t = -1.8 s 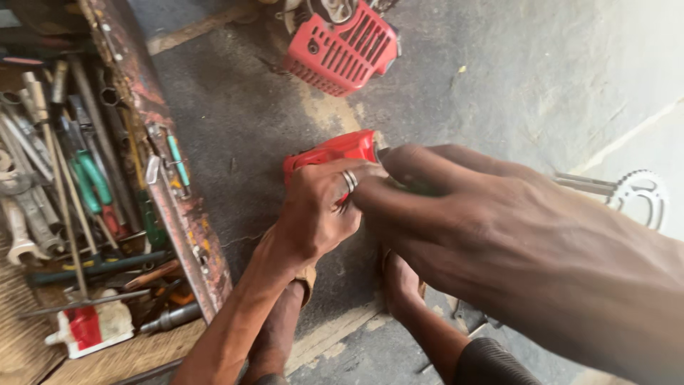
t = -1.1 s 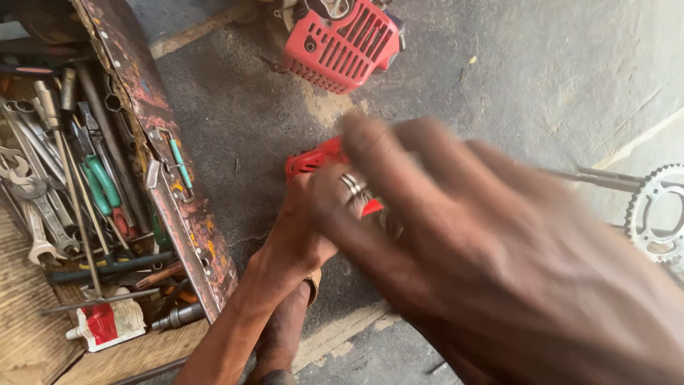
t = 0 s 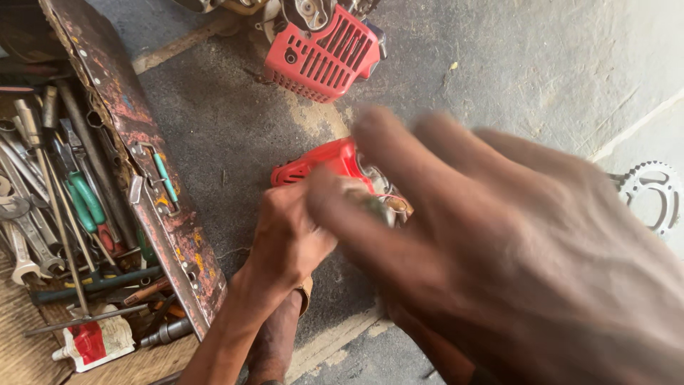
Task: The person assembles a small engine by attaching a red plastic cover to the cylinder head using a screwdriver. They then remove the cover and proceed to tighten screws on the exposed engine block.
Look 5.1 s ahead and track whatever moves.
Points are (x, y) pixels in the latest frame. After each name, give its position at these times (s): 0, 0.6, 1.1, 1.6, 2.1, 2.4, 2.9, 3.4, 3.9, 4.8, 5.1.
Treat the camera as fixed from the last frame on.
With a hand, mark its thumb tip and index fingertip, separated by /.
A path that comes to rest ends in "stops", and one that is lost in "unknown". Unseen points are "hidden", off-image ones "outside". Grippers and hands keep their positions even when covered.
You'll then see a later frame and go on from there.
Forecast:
green-handled screwdriver with yellow shaft: (374, 209) (381, 139) (272, 118) (293, 139) (295, 141) (296, 143) (278, 141) (362, 170) (546, 243) (487, 265) (432, 180)
red plastic engine cover: (321, 169) (318, 166) (325, 173) (325, 173) (325, 173) (325, 173) (325, 173) (325, 173) (325, 173) (350, 177) (353, 181)
left hand: (357, 218)/(357, 187) (357, 199)/(340, 168) (294, 170)/(296, 166) (288, 183)/(289, 168) (291, 187)/(291, 173) (292, 189)/(293, 175) (289, 185)/(298, 173) (355, 216)/(361, 205) (419, 239)/(421, 200) (345, 230)/(346, 131) (348, 232)/(358, 145)
right hand: (396, 287)/(362, 191) (381, 289)/(334, 177) (369, 209)/(361, 186) (346, 193)/(341, 180) (352, 187)/(347, 180) (348, 179)/(344, 178) (448, 228)/(445, 219) (495, 294)/(495, 282) (523, 240)/(498, 235) (466, 257)/(456, 251) (416, 194)/(416, 183)

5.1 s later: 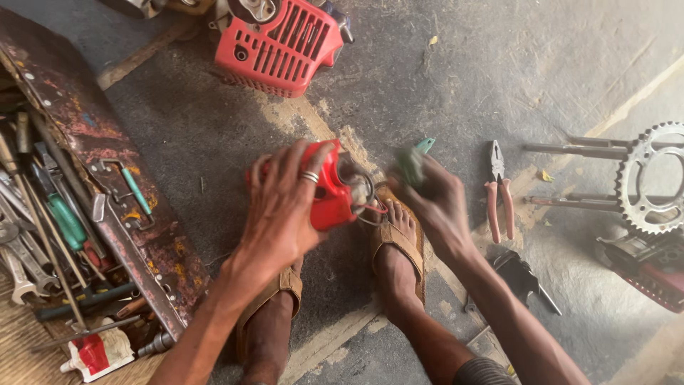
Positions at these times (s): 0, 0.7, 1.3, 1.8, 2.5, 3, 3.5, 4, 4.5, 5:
green-handled screwdriver with yellow shaft: (409, 171) (389, 198) (431, 213) (445, 257) (458, 264) (493, 225) (484, 199) (410, 173) (385, 142) (354, 162)
red plastic engine cover: (315, 184) (315, 188) (326, 174) (338, 167) (323, 192) (311, 214) (303, 245) (305, 257) (303, 261) (315, 265)
small metal engine block: (351, 184) (333, 176) (355, 181) (363, 177) (357, 198) (335, 193) (331, 214) (338, 231) (341, 241) (355, 244)
left hand: (327, 233)/(322, 143) (333, 232)/(352, 156) (330, 226)/(345, 135) (339, 226)/(358, 121) (342, 252)/(353, 155) (328, 280)/(353, 207) (327, 293)/(350, 276) (331, 314)/(349, 301) (318, 317)/(343, 312) (315, 316)/(344, 320)
right hand: (392, 188)/(394, 176) (384, 219)/(377, 222) (415, 230)/(404, 215) (425, 256)/(414, 242) (430, 266)/(414, 249) (454, 226)/(447, 222) (498, 190)/(484, 184) (421, 167)/(406, 166) (401, 111)/(390, 127) (347, 133)/(348, 146)

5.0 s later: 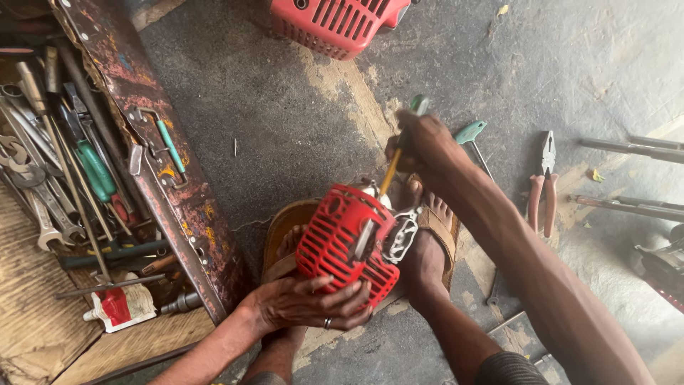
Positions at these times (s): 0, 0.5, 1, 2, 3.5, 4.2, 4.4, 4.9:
green-handled screwdriver with yellow shaft: (402, 144) (467, 131) (588, 204) (576, 228) (465, 250) stops
red plastic engine cover: (344, 246) (318, 237) (376, 212) (471, 44) stops
small metal engine block: (390, 231) (369, 215) (369, 220) (367, 231) (332, 177) (364, 153) (372, 151) (370, 153)
left hand: (337, 297)/(371, 307) (331, 299)/(358, 290) (392, 288)/(441, 244) (368, 239)/(344, 194) (336, 230)/(295, 159) (351, 186)/(352, 116) (349, 175)/(359, 111) (358, 202)/(355, 116)
right hand: (400, 111)/(398, 126) (498, 98)/(480, 118) (637, 193)/(616, 192) (611, 223)/(607, 224) (472, 240)/(489, 235) (498, 203)/(508, 186) (471, 192)/(488, 167) (489, 223)/(521, 197)

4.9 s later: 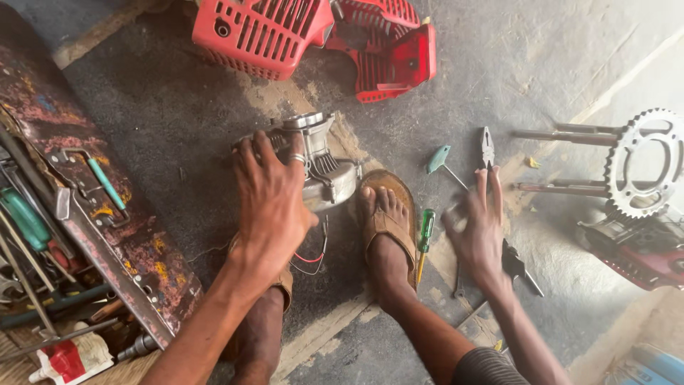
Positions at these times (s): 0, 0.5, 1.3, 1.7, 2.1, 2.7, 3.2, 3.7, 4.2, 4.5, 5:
green-handled screwdriver with yellow shaft: (423, 244) (420, 236) (469, 179) (434, 169) (430, 164) (430, 170) (419, 157) (401, 153) (426, 158) (423, 180) (420, 183)
small metal engine block: (312, 166) (313, 167) (318, 188) (319, 194) (323, 190) stops
left hand: (308, 216)/(290, 131) (313, 210)/(293, 131) (320, 240)/(302, 156) (324, 242)/(305, 165) (325, 239)/(310, 161) (325, 242)/(313, 163) (324, 241)/(311, 160) (321, 240)/(310, 155) (318, 239)/(316, 159) stops
right hand: (442, 215)/(466, 187) (417, 250)/(428, 206) (571, 152)/(561, 165) (506, 141)/(518, 139) (497, 143)/(503, 139) (500, 151)/(515, 152) (423, 139)/(443, 130) (413, 168)/(405, 156) (441, 176)/(414, 155) (436, 196)/(424, 183) (423, 190)/(417, 182)

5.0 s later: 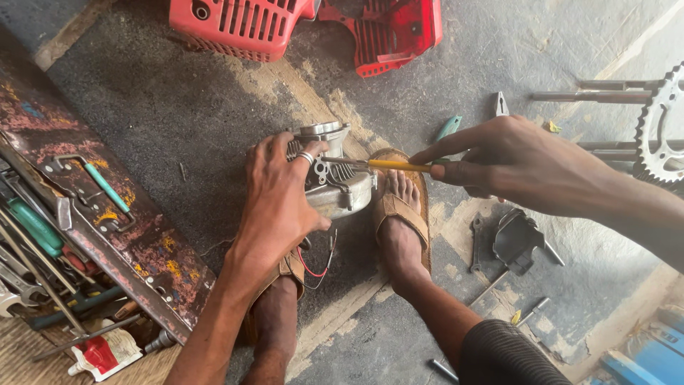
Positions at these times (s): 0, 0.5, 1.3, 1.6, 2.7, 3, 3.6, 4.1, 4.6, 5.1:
green-handled screwdriver with yellow shaft: (430, 168) (432, 165) (425, 161) (402, 155) (438, 171) (434, 172) (421, 165) (399, 154) (404, 152) (392, 155)
right hand: (434, 174)/(427, 164) (437, 171)/(431, 163) (391, 210)/(389, 173) (390, 221)/(388, 174) (448, 188)/(439, 169) (437, 185)/(432, 167) (439, 182)/(427, 166) (449, 163)/(407, 151) (444, 170)/(418, 144) (428, 180)/(445, 173)

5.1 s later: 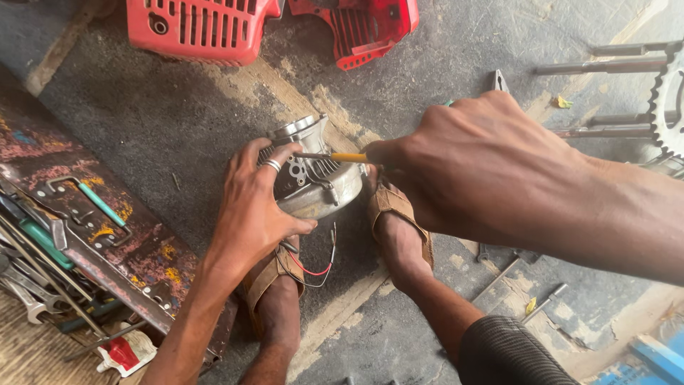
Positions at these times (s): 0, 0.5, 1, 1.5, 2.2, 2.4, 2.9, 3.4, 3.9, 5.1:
green-handled screwdriver with yellow shaft: (361, 158) (361, 151) (334, 155) (329, 170) (455, 192) (450, 202) (400, 235) (378, 257) (353, 274) (342, 242)
small metal engine block: (310, 171) (313, 171) (303, 174) (293, 176) (282, 190) (288, 186) (290, 180) (285, 180) (284, 184) (291, 180)
left hand: (311, 229)/(298, 147) (313, 230)/(298, 143) (310, 235)/(286, 149) (298, 243)/(275, 143) (255, 212)/(252, 142) (284, 232)/(242, 165) (319, 215)/(255, 155) (323, 204)/(232, 154) (314, 198)/(244, 159) (321, 198)/(245, 152)
right hand: (401, 183)/(419, 173) (394, 156)/(382, 154) (399, 166)/(390, 153) (399, 215)/(374, 172) (480, 231)/(472, 199) (470, 245)/(460, 205) (438, 272)/(412, 241) (395, 297)/(388, 257) (348, 293)/(336, 257) (386, 295)/(352, 238)

